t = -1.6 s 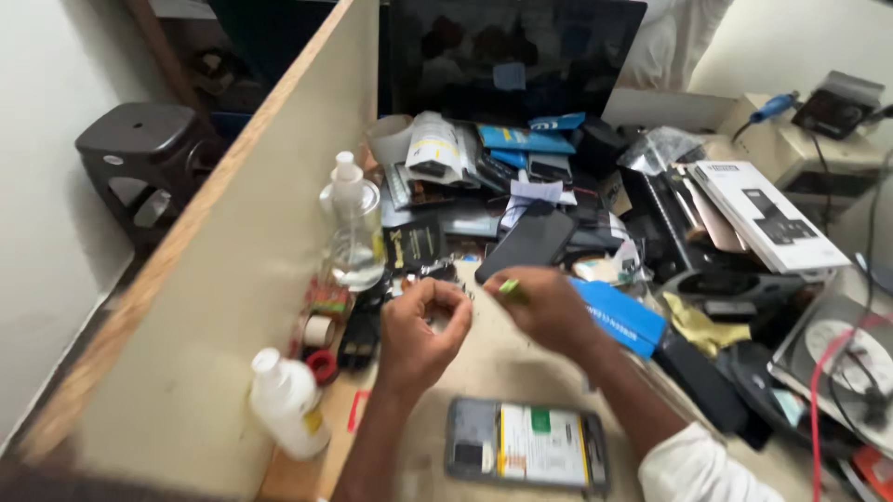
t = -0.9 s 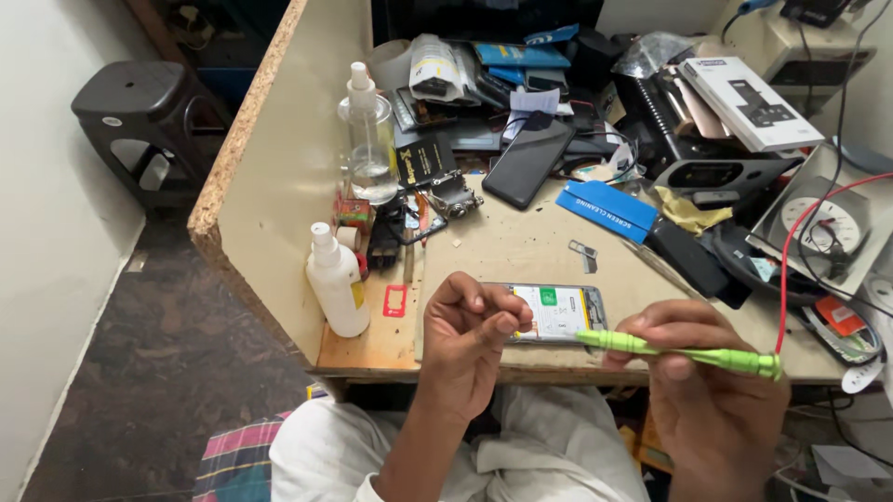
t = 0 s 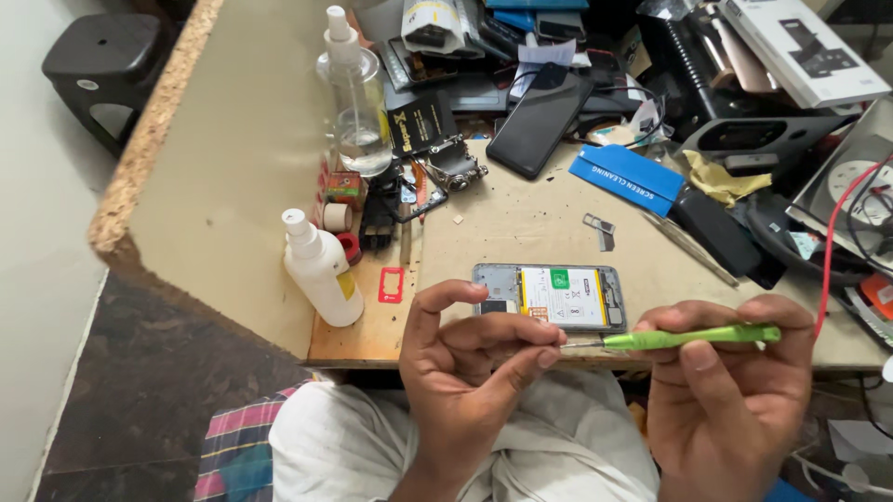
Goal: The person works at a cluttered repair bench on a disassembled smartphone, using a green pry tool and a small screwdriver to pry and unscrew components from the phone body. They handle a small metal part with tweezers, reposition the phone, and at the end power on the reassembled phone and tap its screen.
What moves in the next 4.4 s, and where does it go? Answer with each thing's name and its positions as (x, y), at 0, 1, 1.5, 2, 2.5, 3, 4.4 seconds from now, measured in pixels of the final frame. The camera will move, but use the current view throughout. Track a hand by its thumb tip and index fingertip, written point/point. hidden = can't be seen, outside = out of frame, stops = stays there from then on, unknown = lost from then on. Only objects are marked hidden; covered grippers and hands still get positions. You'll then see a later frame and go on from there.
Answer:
green precision screwdriver: (684, 337) (677, 288) (671, 293) (693, 322) (681, 307) (673, 297) (667, 290)
left hand: (546, 348)/(486, 290) (452, 202)/(429, 176) (424, 140)/(424, 111) (443, 167)/(446, 160) (447, 161)/(444, 160) (447, 161)/(441, 153) (450, 155)/(447, 156)
right hand: (701, 342)/(739, 322) (686, 293)/(722, 286) (676, 298)/(704, 287) (701, 326)/(730, 308) (694, 305)/(717, 293) (683, 297)/(708, 280) (678, 288)/(702, 274)

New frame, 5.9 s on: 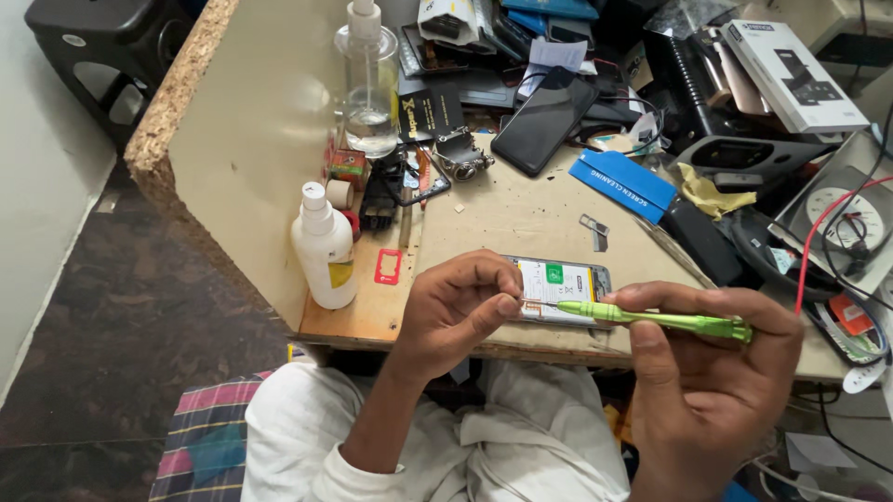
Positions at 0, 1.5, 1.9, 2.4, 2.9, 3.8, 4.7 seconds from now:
green precision screwdriver: (645, 317) (557, 236) (533, 229) (529, 231) (522, 227) (516, 232) (511, 244)
left hand: (509, 304)/(514, 296) (491, 314)/(483, 297) (493, 318)/(487, 302) (496, 328)/(488, 319) (497, 328)/(490, 314) (514, 328)/(497, 289) (517, 319)/(500, 285)
right hand: (644, 316)/(714, 295) (555, 240)/(568, 211) (531, 230)/(534, 204) (528, 232)/(530, 208) (506, 225)/(532, 203) (508, 246)/(514, 218) (518, 246)/(509, 239)

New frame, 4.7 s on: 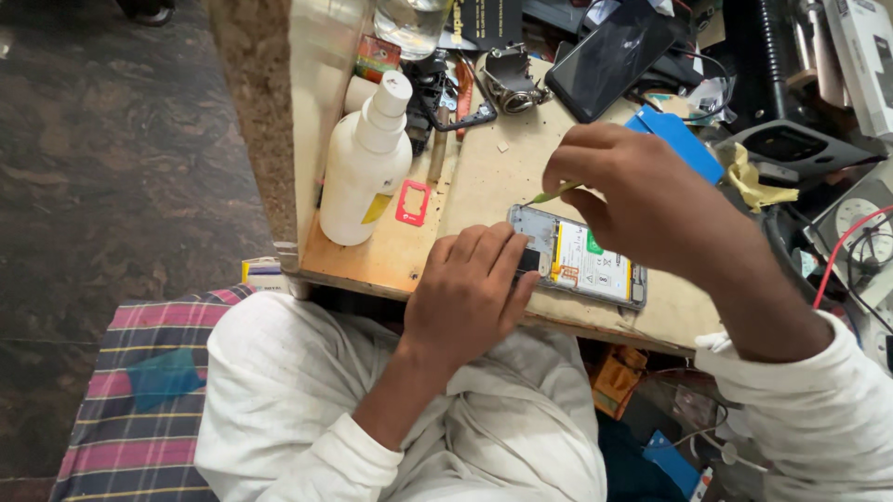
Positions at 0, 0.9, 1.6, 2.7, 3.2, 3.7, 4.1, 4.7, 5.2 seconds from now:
green precision screwdriver: (554, 194) (698, 198) (710, 271) (711, 281) (725, 261) (604, 195) (591, 192) stops
left hand: (533, 276)/(520, 236) (505, 202)/(500, 202) (469, 207)/(478, 191) (473, 192)/(469, 183) (478, 199)/(475, 183) (487, 215)/(496, 136) (490, 215)/(496, 137) (492, 215)/(499, 137) (492, 217)/(503, 141)
right hand: (561, 197)/(553, 187) (671, 191)/(712, 148) (693, 261)/(728, 253) (688, 266)/(721, 257) (684, 243)/(759, 220) (566, 174)/(596, 113) (561, 173)/(586, 118) (559, 169)/(577, 113) (552, 169)/(562, 114)

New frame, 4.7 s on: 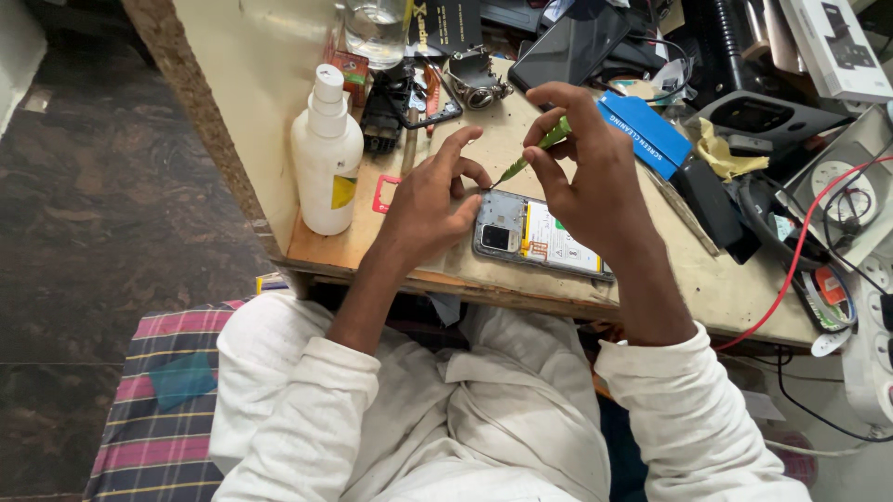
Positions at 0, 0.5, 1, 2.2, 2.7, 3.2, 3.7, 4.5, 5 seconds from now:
green precision screwdriver: (533, 153) (530, 152) (519, 143) (686, 231) (648, 230) (655, 239) stops
metal tweezers: (687, 218) (687, 218) (687, 218) (687, 218) (687, 218) (655, 201) (562, 193) (520, 191) (521, 193)
left hand: (478, 203)/(477, 130) (478, 205)/(481, 133) (479, 199)/(485, 131) (473, 192)/(499, 162) (465, 183)/(473, 133) (475, 220)/(471, 164) stops
right hand: (529, 151)/(534, 96) (521, 151)/(519, 98) (493, 150)/(508, 114) (672, 233)/(699, 226) (662, 235)/(679, 221) (663, 221)/(669, 204) (549, 222)/(547, 203) (528, 218)/(529, 216) (527, 227)/(531, 222)

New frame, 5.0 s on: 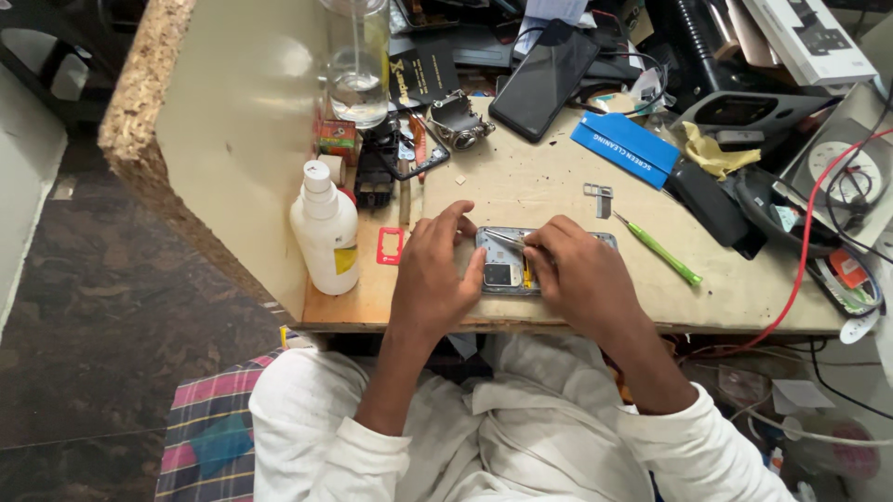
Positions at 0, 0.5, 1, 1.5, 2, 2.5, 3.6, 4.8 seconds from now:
green precision screwdriver: (660, 251) (660, 251) (660, 251) (660, 251) (660, 251) (660, 251) (452, 178) (467, 181)
left hand: (480, 255)/(470, 205) (479, 254)/(470, 205) (477, 253)/(469, 208) (475, 255)/(467, 209) (472, 255)/(466, 211) (501, 237)/(505, 206) (449, 182)/(422, 118) (465, 187)/(435, 135)
right hand: (529, 255)/(531, 249) (519, 250)/(527, 249) (529, 253)/(531, 248) (518, 250)/(522, 249) (512, 253)/(518, 247) stops

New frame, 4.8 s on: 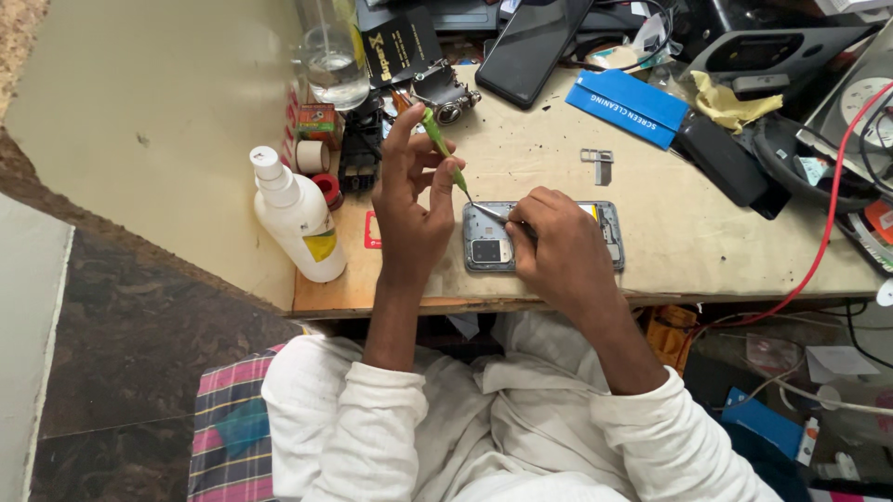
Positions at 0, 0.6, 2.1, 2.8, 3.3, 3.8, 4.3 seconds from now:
green precision screwdriver: (446, 153) (447, 142) (420, 143) (444, 152) (438, 148) (416, 145) (414, 143)
metal tweezers: (498, 218) (498, 219) (509, 200) (549, 268) (565, 269) (511, 88) (524, 84)
left hand: (456, 161)/(418, 108) (461, 154)/(424, 93) (442, 148)/(388, 95) (467, 188)/(421, 126) (466, 192)/(417, 133) (453, 174)/(398, 114) (457, 189)/(397, 128)
right hand: (512, 229)/(516, 225) (511, 229)/(514, 225) (522, 213)/(523, 211) (562, 275)/(554, 278) (570, 276)/(561, 278) (508, 95)/(512, 88) (522, 94)/(522, 77)

